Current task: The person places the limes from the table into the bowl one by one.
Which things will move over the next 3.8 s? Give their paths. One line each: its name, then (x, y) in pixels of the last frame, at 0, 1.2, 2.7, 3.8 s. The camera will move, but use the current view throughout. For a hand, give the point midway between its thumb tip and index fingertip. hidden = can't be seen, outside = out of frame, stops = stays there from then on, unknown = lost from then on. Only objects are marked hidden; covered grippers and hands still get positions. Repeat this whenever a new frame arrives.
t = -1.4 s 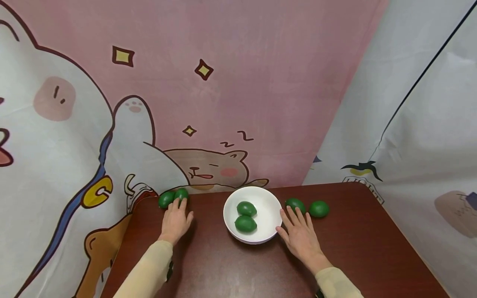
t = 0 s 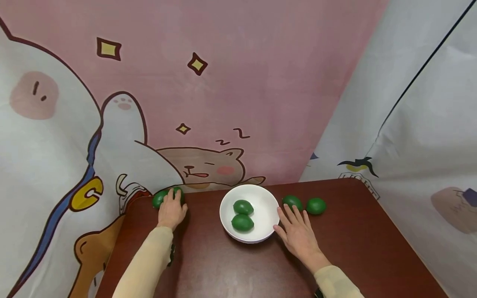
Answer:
green lime: (177, 195) (179, 197) (187, 208) (190, 214)
left hand: (186, 198) (187, 199) (193, 208) (198, 214)

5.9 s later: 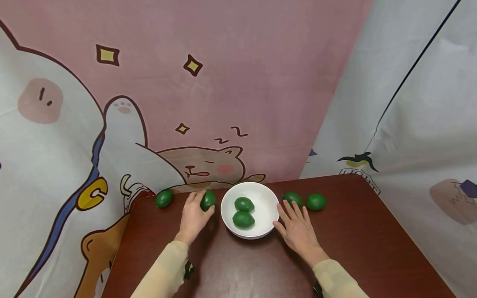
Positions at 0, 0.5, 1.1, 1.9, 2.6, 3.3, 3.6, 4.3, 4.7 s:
green lime: (207, 200) (216, 199) (228, 199) (238, 200) (248, 202) (253, 206) (256, 208) (258, 210) (261, 211)
left hand: (215, 199) (224, 198) (236, 199) (246, 199) (256, 201) (261, 206) (264, 208) (266, 211) (268, 212)

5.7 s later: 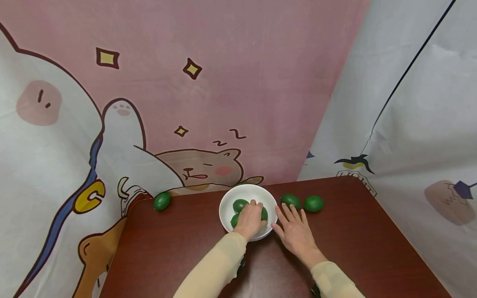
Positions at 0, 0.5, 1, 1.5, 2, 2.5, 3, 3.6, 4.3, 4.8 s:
left hand: (269, 216) (270, 216) (270, 216) (268, 215) (264, 215) (257, 213) (249, 211) (232, 213) (217, 218) (210, 221)

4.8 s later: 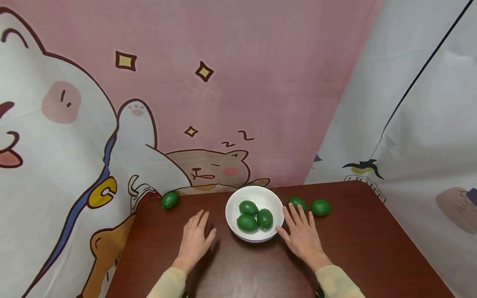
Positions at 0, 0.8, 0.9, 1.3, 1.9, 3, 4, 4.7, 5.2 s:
left hand: (216, 221) (201, 222) (198, 221) (193, 218) (188, 212) (181, 205) (178, 200) stops

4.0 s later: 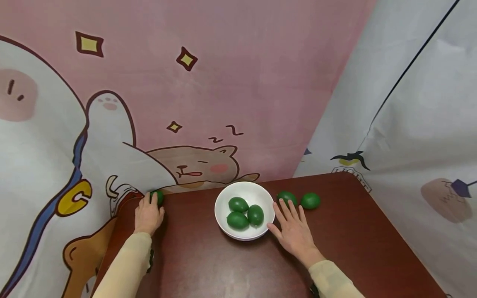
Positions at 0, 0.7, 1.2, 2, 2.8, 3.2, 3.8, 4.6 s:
green lime: (156, 198) (156, 197) (157, 198) (161, 203) (168, 210) (169, 211) stops
left hand: (163, 200) (163, 199) (162, 199) (165, 204) (171, 211) (172, 212) stops

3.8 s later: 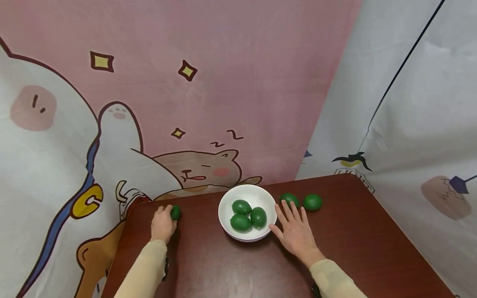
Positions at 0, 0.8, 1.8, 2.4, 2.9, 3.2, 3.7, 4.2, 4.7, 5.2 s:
green lime: (174, 214) (175, 216) (178, 214) (181, 210) (187, 207) (191, 204) (197, 203) (207, 203) (214, 204) (221, 206)
left hand: (178, 214) (179, 217) (182, 213) (187, 208) (192, 206) (196, 204) (203, 203) (211, 203) (219, 204) (227, 207)

